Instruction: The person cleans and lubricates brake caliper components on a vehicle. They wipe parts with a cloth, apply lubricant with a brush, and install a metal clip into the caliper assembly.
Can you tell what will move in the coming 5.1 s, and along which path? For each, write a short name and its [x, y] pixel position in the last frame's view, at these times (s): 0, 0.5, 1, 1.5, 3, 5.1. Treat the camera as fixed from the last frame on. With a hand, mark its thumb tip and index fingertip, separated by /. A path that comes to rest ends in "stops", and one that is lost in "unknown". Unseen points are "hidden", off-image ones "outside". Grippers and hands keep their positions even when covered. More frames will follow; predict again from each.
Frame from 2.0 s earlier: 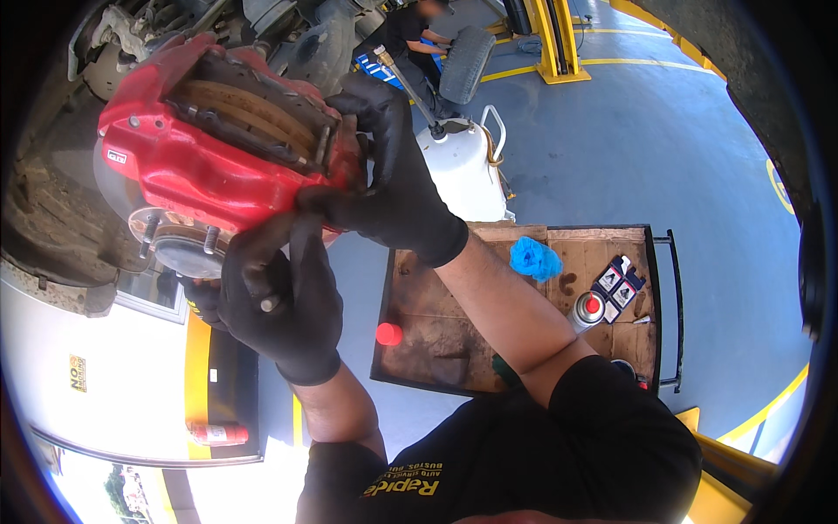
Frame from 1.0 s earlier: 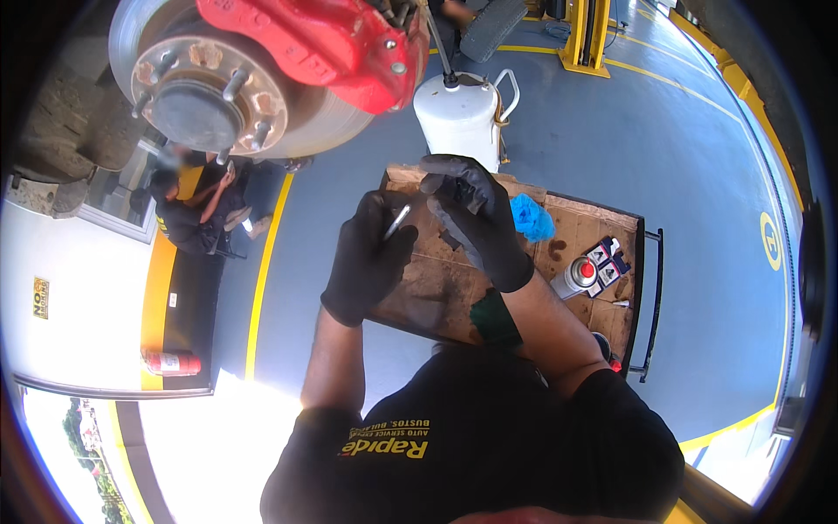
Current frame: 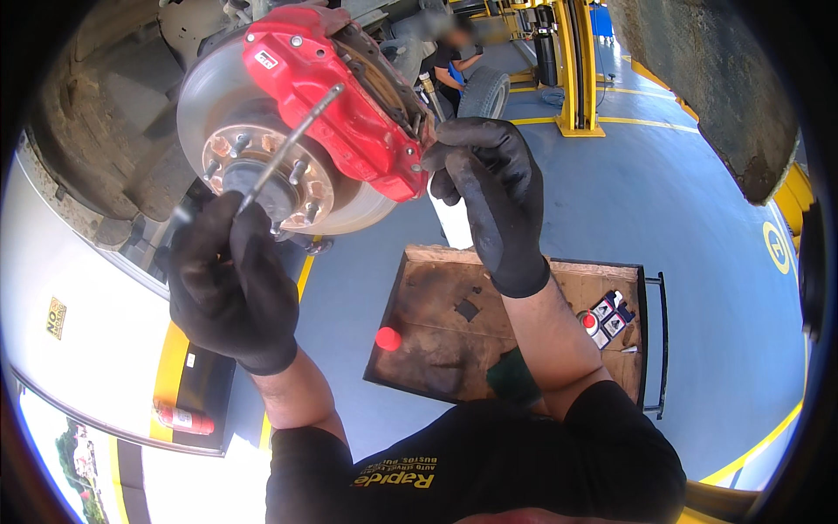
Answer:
long metal caliper pin: [288, 147] [277, 96] [276, 91] [282, 85] hidden hidden
left hand: [245, 218]/[235, 211] [236, 149]/[231, 156] [236, 128]/[232, 135] [255, 121]/[242, 121] [329, 223]/[309, 209] [474, 386]/[471, 379]
right hand: [453, 154]/[446, 130] [469, 161]/[462, 138] [366, 98]/[361, 57] [365, 85]/[358, 56] [669, 331]/[667, 322] unknown

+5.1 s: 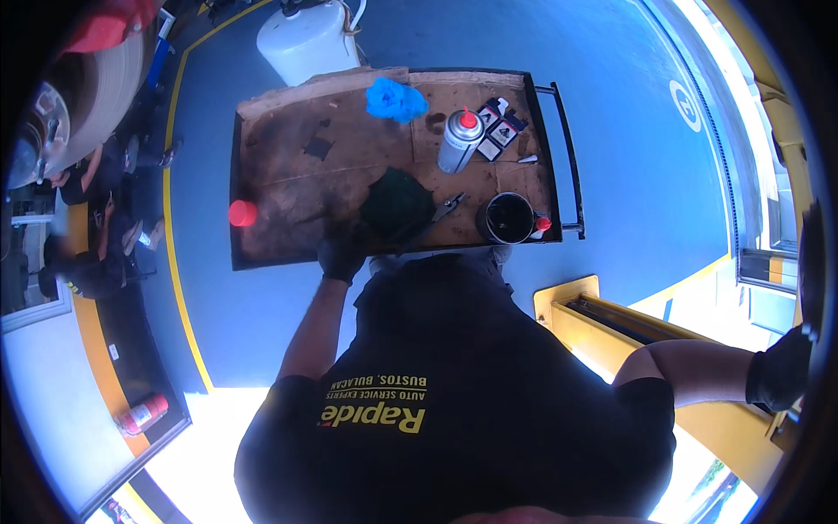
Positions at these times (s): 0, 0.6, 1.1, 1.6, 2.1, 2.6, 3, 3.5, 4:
cross-shaped metal spring clip: hidden [351, 200] [291, 206] [308, 190] [300, 183] [296, 192] [289, 202] [281, 213] [252, 207]
dark piece of sandpaper: [324, 222] [324, 222] [319, 223] [363, 174] [350, 160] [327, 154] [304, 154] [272, 156] [266, 165]
left hand: [362, 226]/[356, 220] [316, 214]/[319, 208] [286, 224]/[287, 220] [301, 193]/[301, 183] [295, 189]/[297, 176] [324, 200]/[295, 167] [318, 189]/[309, 159] [281, 190]/[275, 180] [259, 178]/[247, 177]

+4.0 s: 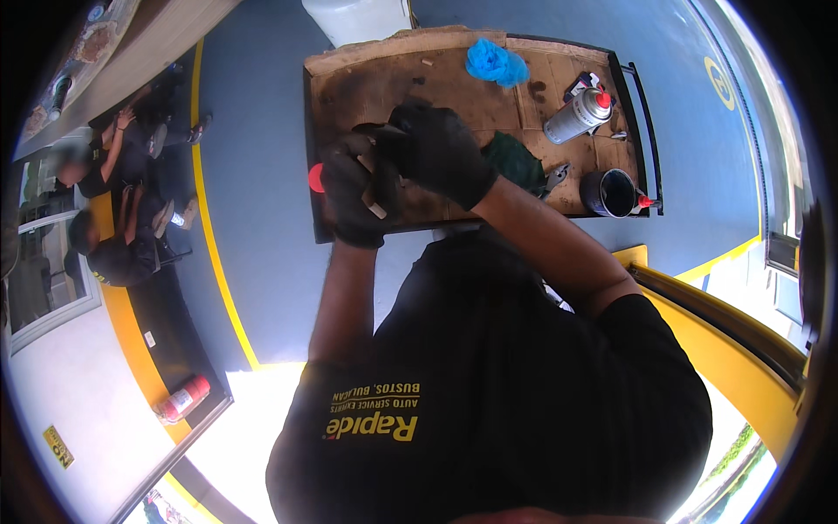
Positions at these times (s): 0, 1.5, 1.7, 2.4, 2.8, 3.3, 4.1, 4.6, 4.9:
cross-shaped metal spring clip: [372, 183] [443, 206] [446, 208] [449, 213] [438, 199] [436, 181] [440, 162] stops
dark piece of sandpaper: [380, 132] [418, 143] [413, 148] [404, 160] [417, 146] [424, 139] [432, 131] [438, 124] [441, 129]
left hand: [375, 147]/[364, 147] [434, 184]/[450, 160] [440, 191]/[454, 163] [436, 206]/[440, 159] [437, 212]/[440, 148] [455, 208]/[441, 159] [467, 207]/[444, 158] [468, 198]/[443, 148] [465, 200]/[444, 150]
right hand: [386, 142]/[371, 128] [438, 153]/[427, 128] [438, 150]/[433, 134] [432, 174]/[422, 156] [438, 165]/[415, 139] [440, 157]/[430, 134] [426, 132]/[422, 114] [433, 130]/[431, 114] [435, 131]/[435, 113]

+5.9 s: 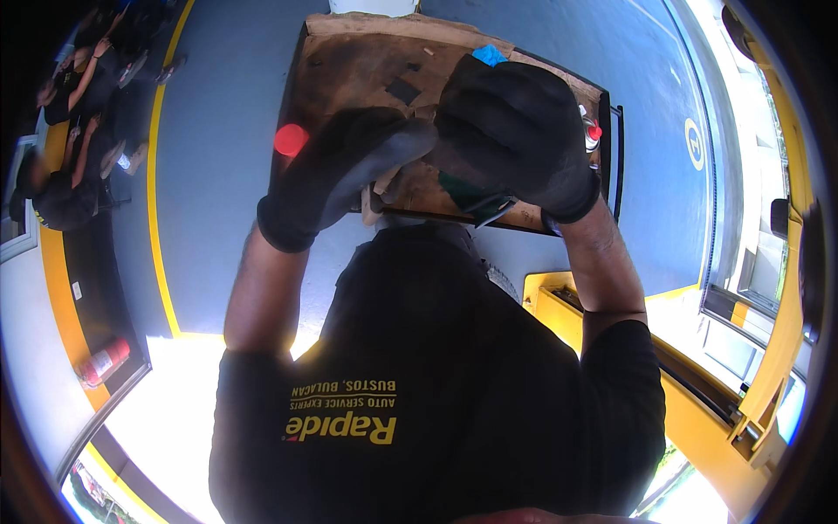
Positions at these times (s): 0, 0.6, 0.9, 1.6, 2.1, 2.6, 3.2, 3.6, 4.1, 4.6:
cross-shaped metal spring clip: [389, 173] [411, 159] [420, 162] [423, 160] [411, 146] [406, 135] [416, 74] [413, 86] [437, 97] [393, 109]
dark piece of sandpaper: [458, 81] hidden hidden hidden [502, 66] [476, 99] [451, 132] [444, 160] [468, 138] [474, 139]
left hand: [388, 174]/[418, 135] [420, 134]/[449, 97] [431, 170]/[460, 92] [433, 138]/[468, 97] [412, 130]/[455, 89] [395, 111]/[438, 84] [366, 59]/[405, 86] [392, 88]/[385, 87] [430, 106]/[425, 79] [413, 76]/[439, 71]
right hand: [467, 137]/[453, 128] [464, 135]/[443, 128] [472, 122]/[463, 109] [469, 127]/[463, 115] [531, 78]/[525, 65] [486, 91]/[484, 75] [461, 98]/[460, 85] [443, 125]/[443, 110] [460, 108]/[452, 80] [485, 130]/[480, 107]

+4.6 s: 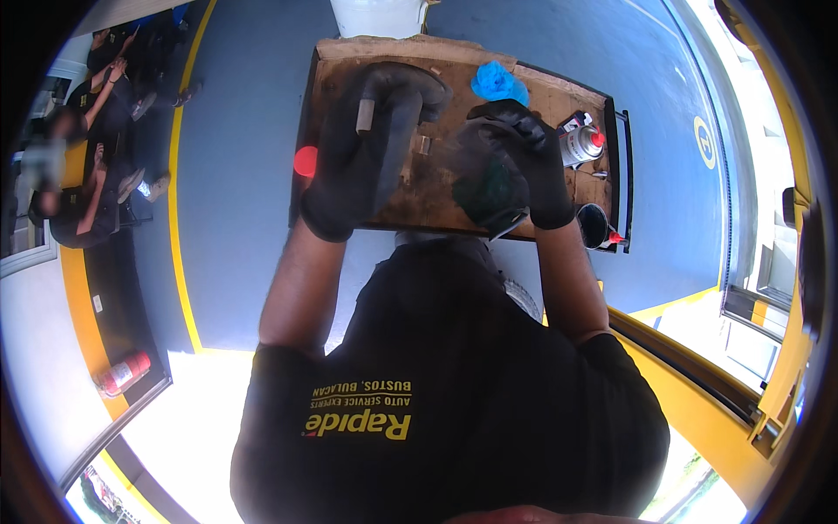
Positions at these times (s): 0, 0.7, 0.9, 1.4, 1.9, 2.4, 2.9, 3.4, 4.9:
cross-shaped metal spring clip: [393, 128] [416, 100] [420, 102] [363, 123] [364, 187] hidden hidden [550, 64] hidden
dark piece of sandpaper: [469, 151] [486, 123] [491, 116] [501, 100] [465, 130] stops
left hand: [407, 98]/[430, 91] [428, 116]/[435, 92] [426, 124]/[430, 92] [370, 110]/[385, 107] [367, 171]/[375, 169] unknown
right hand: [483, 142]/[476, 121] [448, 165]/[435, 156] [448, 171]/[432, 162] [493, 118]/[486, 95] [501, 166]/[500, 146] [490, 187]/[487, 166] [579, 113]/[582, 82] [554, 116]/[550, 40] unknown

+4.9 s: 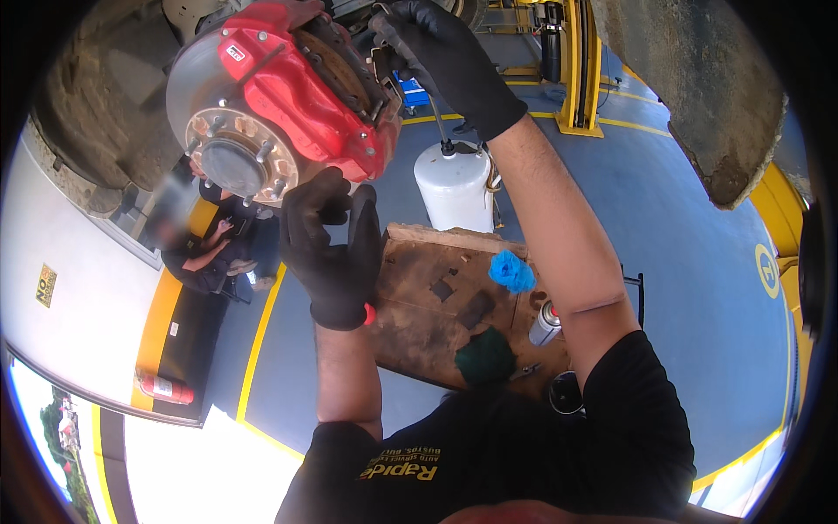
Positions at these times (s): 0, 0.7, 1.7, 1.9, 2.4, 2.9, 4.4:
cross-shaped metal spring clip: [384, 68] [351, 80] [380, 95] [366, 85] hidden hidden [385, 72]
left hand: [365, 191]/[343, 175] [372, 153]/[365, 139] [285, 154]/[248, 138] [262, 123]/[219, 103] [281, 119]/[231, 102] [374, 141]/[349, 131] [377, 144]/[367, 138]
right hand: [390, 23]/[399, 26] [336, 29]/[340, 39] [342, 26]/[342, 26] [350, 28]/[352, 18] [385, 28]/[374, 3] [383, 22]/[384, 3] [394, 42]/[387, 29]

